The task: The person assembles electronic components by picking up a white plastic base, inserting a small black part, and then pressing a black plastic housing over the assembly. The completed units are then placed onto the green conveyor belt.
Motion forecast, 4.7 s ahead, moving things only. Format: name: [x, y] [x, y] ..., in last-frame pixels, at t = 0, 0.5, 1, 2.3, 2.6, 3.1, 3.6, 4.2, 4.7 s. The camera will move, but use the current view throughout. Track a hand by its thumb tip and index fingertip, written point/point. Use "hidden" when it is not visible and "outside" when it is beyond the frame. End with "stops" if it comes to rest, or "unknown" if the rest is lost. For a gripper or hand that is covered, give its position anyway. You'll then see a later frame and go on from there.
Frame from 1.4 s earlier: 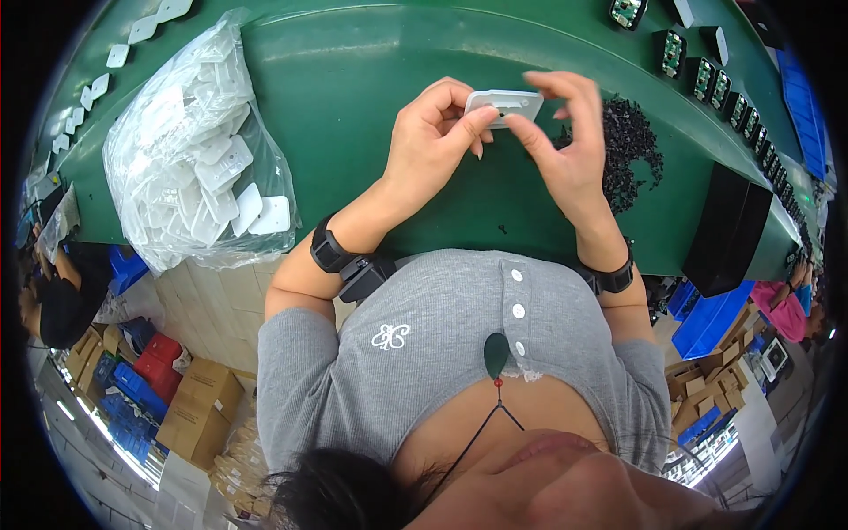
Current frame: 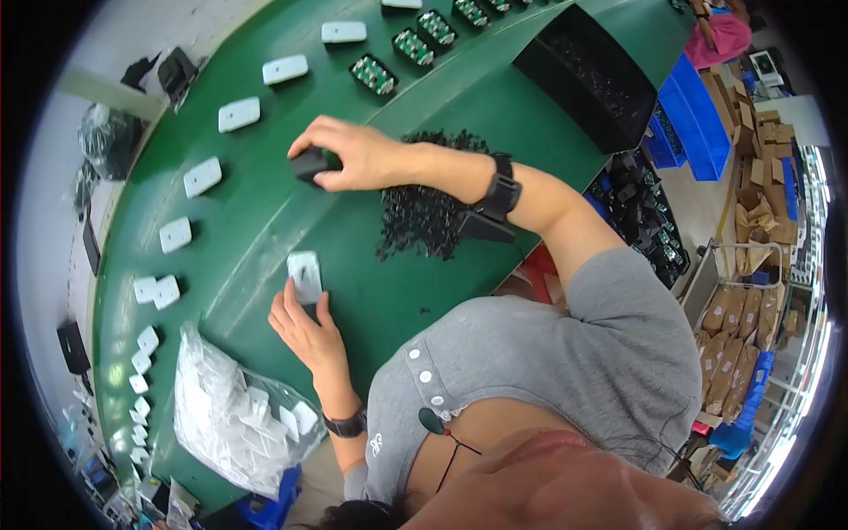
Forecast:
white plastic base: [305, 276] [315, 275] hidden [297, 285] [281, 130] [267, 81] hidden hidden hidden
black plastic housing: [313, 164] [312, 208] [303, 287] [286, 290] [272, 203] [270, 96] hidden hidden hidden
white plastic base: [289, 423] [289, 423] [289, 423] [289, 423] [289, 423] [286, 410] [297, 334] [325, 277] [309, 269]
small black part: [302, 272] [330, 258] hidden hidden hidden hidden hidden hidden hidden
left hand: [322, 295]/[290, 277] [322, 288]/[295, 263] [316, 305]/[307, 270] [337, 280]/[325, 271] [335, 314]/[319, 303] [302, 423]/[283, 409] [298, 340]/[286, 325] [333, 277]/[328, 261] [330, 272]/[325, 261]
right hand: [323, 174]/[299, 145] [355, 190]/[326, 166] [351, 258]/[317, 250] [315, 257]/[291, 237] [284, 118]/[278, 105] [291, 94]/[285, 80] [376, 212]/[364, 203] [387, 237]/[380, 231] [336, 249]/[324, 243]

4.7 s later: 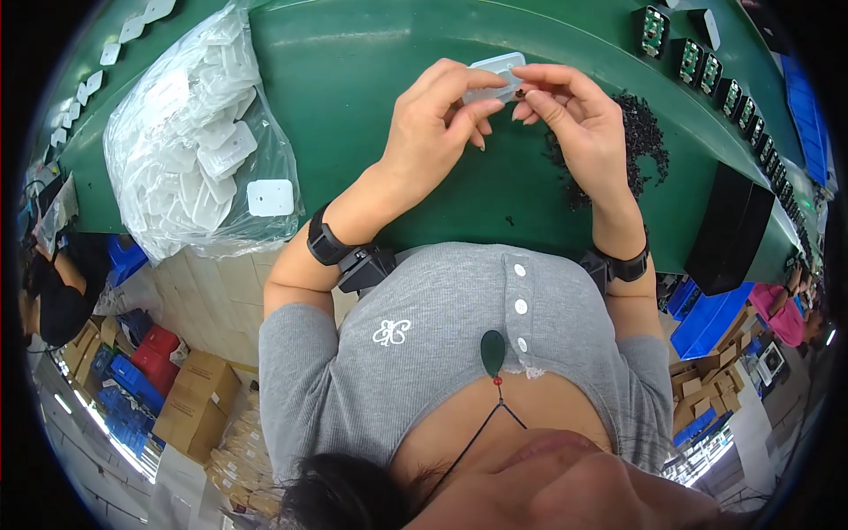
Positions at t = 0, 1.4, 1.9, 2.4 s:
white plastic base: [494, 78] [494, 75] [505, 93] [485, 84]
small black part: [519, 94] [489, 86] [482, 83] [476, 80]
left hand: [493, 101]/[502, 89] [485, 95]/[485, 87] [494, 98]/[489, 94] [447, 70]/[453, 57]
right hand: [530, 94]/[521, 76] [504, 93]/[515, 91] [516, 94]/[536, 71] [495, 87]/[515, 82]

